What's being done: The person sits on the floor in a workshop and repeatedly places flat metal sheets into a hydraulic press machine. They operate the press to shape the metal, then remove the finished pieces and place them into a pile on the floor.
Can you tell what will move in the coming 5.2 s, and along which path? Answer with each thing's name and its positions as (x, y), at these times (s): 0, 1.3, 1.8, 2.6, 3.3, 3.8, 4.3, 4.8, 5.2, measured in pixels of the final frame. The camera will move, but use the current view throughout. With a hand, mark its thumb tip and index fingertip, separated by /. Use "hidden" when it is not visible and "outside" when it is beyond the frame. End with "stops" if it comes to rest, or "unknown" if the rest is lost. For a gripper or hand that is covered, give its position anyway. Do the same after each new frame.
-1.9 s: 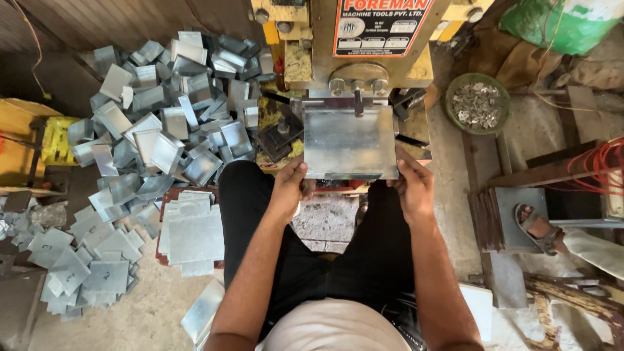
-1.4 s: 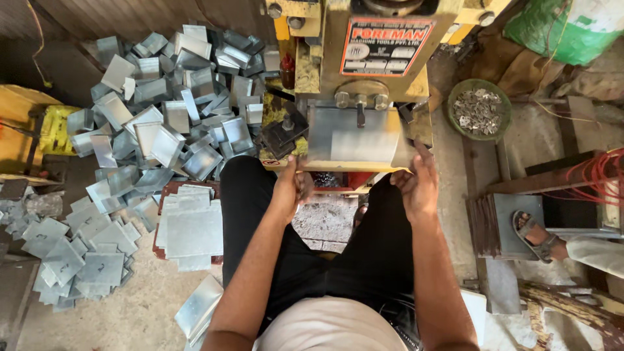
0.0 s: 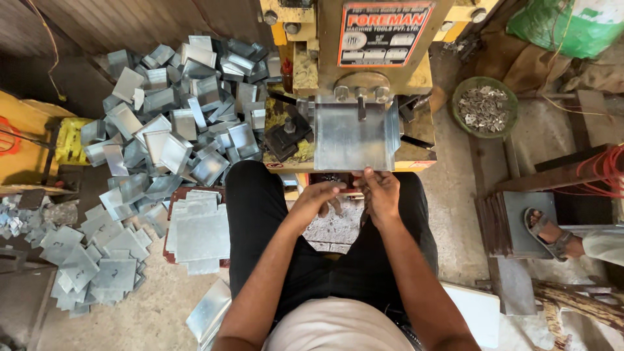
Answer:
galvanized metal sheet with tabs: (353, 137) (356, 135) (354, 126) (359, 128) (320, 183) (247, 160) (177, 137) stops
galvanized metal sheet with tabs: (202, 238) (202, 238) (202, 238) (202, 238) (202, 238) (202, 238) (203, 244) (185, 178) (310, 174)
left hand: (337, 189)/(345, 187) (340, 173)/(314, 145) (327, 156)/(314, 131) (339, 162)/(313, 128) (287, 198)/(287, 189) (186, 227)/(167, 241) (197, 260)/(197, 266) (181, 224)/(179, 211) (303, 212)/(310, 205)
right hand: (368, 169)/(364, 168) (372, 167)/(409, 149) (372, 156)/(396, 136) (374, 150)/(401, 129) (360, 197)/(363, 165) (319, 213)/(308, 206) (328, 210)/(319, 204) (334, 210)/(324, 209) (380, 207)/(344, 198)

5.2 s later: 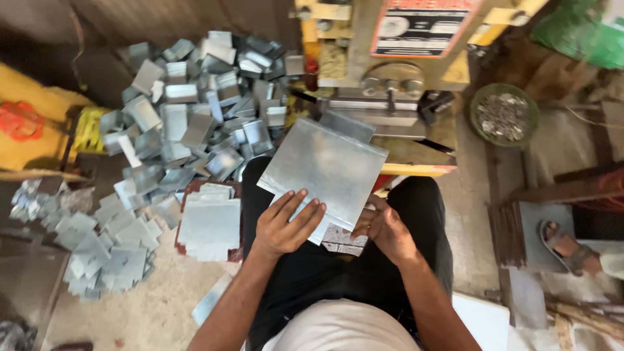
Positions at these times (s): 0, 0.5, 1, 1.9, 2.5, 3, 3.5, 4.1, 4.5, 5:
galvanized metal sheet with tabs: (324, 174) (329, 169) (364, 150) (363, 147) (369, 149) (383, 145) (371, 156) (365, 145) (377, 140) (392, 149)
left hand: (315, 211)/(322, 204) (300, 201)/(294, 189) (310, 180)/(321, 176) (320, 171)/(326, 159) (311, 166)/(331, 165) (318, 169)/(346, 165) (343, 175)/(343, 168) (325, 170)/(332, 163) (309, 157)/(333, 163) (344, 174)/(355, 163)
right hand: (392, 210)/(355, 200) (353, 239)/(350, 209) (404, 191)/(409, 169) (412, 183)/(410, 162) (443, 172)/(418, 157) (429, 153)/(424, 151) (434, 192)/(430, 179) (407, 166)/(406, 150) (447, 155)/(415, 153) (424, 168)/(423, 154)

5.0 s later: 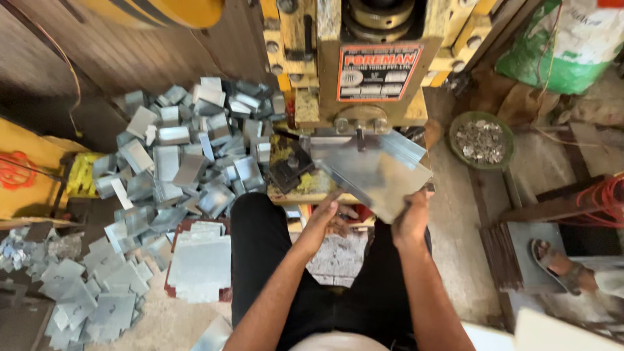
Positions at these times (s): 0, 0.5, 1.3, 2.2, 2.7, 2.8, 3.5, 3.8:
galvanized metal sheet with tabs: (375, 174) (353, 167) (355, 166) (364, 177) (351, 156) (353, 153) (356, 160) (353, 183)
left hand: (330, 200)/(340, 188) (327, 199)/(328, 190) (346, 219)/(352, 215) (294, 172)/(327, 171) (321, 183)/(312, 160) (322, 183)/(311, 160) (330, 178)/(311, 157) (322, 205)/(307, 187)
right hand: (406, 191)/(404, 177) (363, 206)/(357, 199) (365, 197)/(365, 197) (398, 183)/(407, 167) (366, 182)/(390, 158) (369, 183)/(391, 159) (376, 173)/(392, 157) (395, 182)/(394, 178)

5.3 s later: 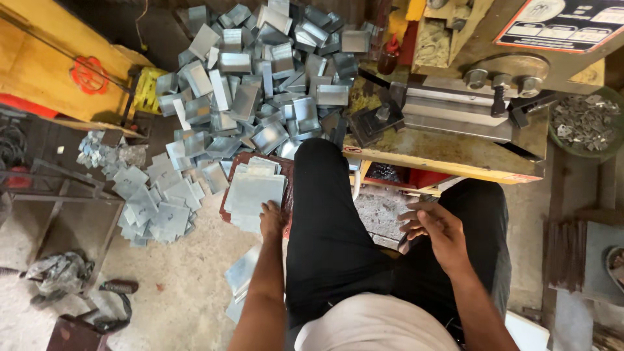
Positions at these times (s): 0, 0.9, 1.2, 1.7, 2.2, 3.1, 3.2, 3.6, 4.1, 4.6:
galvanized metal sheet with tabs: (254, 196) (255, 194) (254, 188) (251, 199) (253, 203) (252, 163) (249, 145) (378, 140) (400, 151) (442, 145)
left hand: (291, 209)/(271, 203) (250, 217)/(250, 215) (256, 216)/(253, 213) (269, 239)/(228, 217) (264, 238)/(230, 229) (243, 187)/(239, 185) (242, 183)/(237, 175) (365, 201)/(381, 188) (397, 215)/(397, 196) (391, 162)/(397, 169)
right hand: (423, 214)/(411, 207) (422, 216)/(409, 209) (418, 210)/(409, 207) (398, 215)/(390, 210) (392, 209)/(385, 205) (413, 212)/(402, 209) (415, 211)/(404, 208) (445, 206)/(410, 183) (436, 189)/(429, 181) (491, 180)/(482, 166)

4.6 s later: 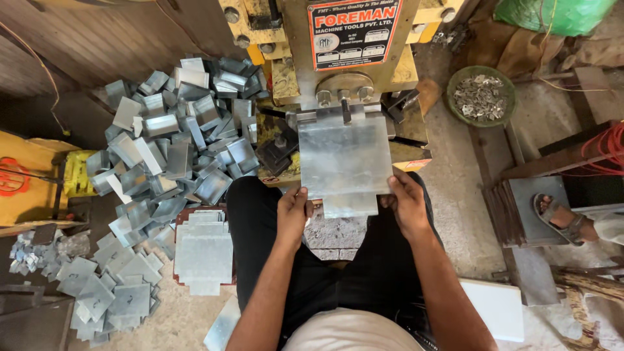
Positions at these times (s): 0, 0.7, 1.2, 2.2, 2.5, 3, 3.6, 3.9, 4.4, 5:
galvanized metal sheet with tabs: (345, 159) (349, 150) (348, 141) (350, 163) (350, 161) (349, 150) (354, 139) (353, 139) (342, 144) (346, 146)
left hand: (305, 187)/(314, 191) (297, 173)/(312, 178) (288, 172)/(322, 173) (317, 188)/(316, 175) (315, 185)/(316, 178) (306, 179)/(316, 175) (282, 170)/(312, 164) (294, 168)/(317, 160) (313, 172)/(316, 161) (319, 196)/(328, 191)
right hand: (390, 178)/(382, 167) (414, 159)/(394, 148) (391, 133)/(390, 139) (392, 185)/(398, 162) (394, 179)/(396, 159) (401, 163)/(392, 151) (420, 144)/(399, 141) (396, 144)/(391, 142) (356, 175)/(349, 180) (361, 174)/(359, 178)

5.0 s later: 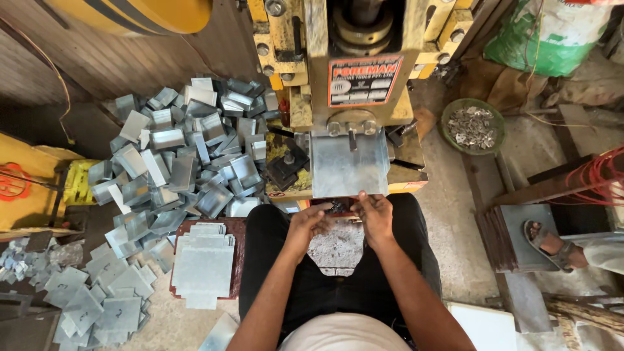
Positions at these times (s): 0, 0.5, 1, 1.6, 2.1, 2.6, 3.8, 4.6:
galvanized metal sheet with tabs: (349, 165) (347, 156) (352, 182) (351, 153) (350, 154) (358, 187) (148, 185) (148, 185)
galvanized metal sheet with tabs: (203, 270) (203, 270) (203, 270) (203, 270) (203, 270) (203, 270) (203, 270) (236, 208)
left hand: (322, 212)/(331, 207) (349, 172)/(350, 189) (287, 184)/(318, 181) (323, 182)/(311, 162) (327, 176)/(305, 166) (319, 211)/(316, 204) (197, 307)/(198, 326) (233, 282)/(231, 253)
right hand: (362, 192)/(360, 195) (396, 194)/(374, 195) (384, 186)/(394, 170) (367, 178)/(388, 156) (366, 175)/(396, 152) (398, 183)/(402, 174) (314, 248)/(307, 243) (356, 231)/(343, 228)

